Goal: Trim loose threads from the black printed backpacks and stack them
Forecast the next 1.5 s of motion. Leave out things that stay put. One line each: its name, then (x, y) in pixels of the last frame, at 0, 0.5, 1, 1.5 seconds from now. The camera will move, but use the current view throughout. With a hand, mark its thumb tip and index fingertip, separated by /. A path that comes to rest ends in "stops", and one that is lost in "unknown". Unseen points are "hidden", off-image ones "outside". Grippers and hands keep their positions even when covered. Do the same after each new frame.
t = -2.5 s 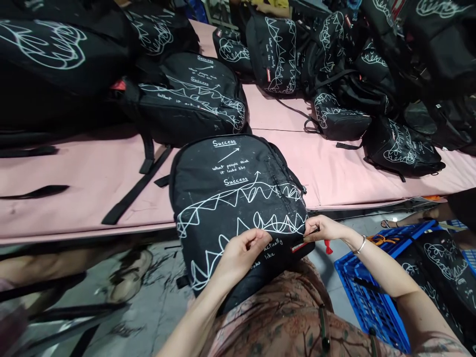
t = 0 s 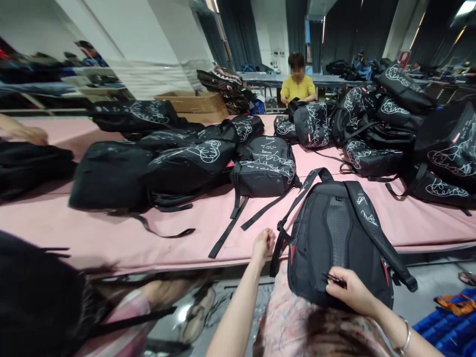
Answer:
black printed backpack: (340, 241) (349, 253) (345, 251) (345, 250)
small black thread snips: (335, 281) (324, 247) (308, 252) (312, 256)
left hand: (267, 229)/(271, 229) (300, 271)/(296, 263) (300, 275)/(298, 266) (292, 262)/(290, 267)
right hand: (327, 287)/(333, 291) (315, 248)/(313, 258) (298, 254)/(306, 266) (316, 257)/(315, 257)

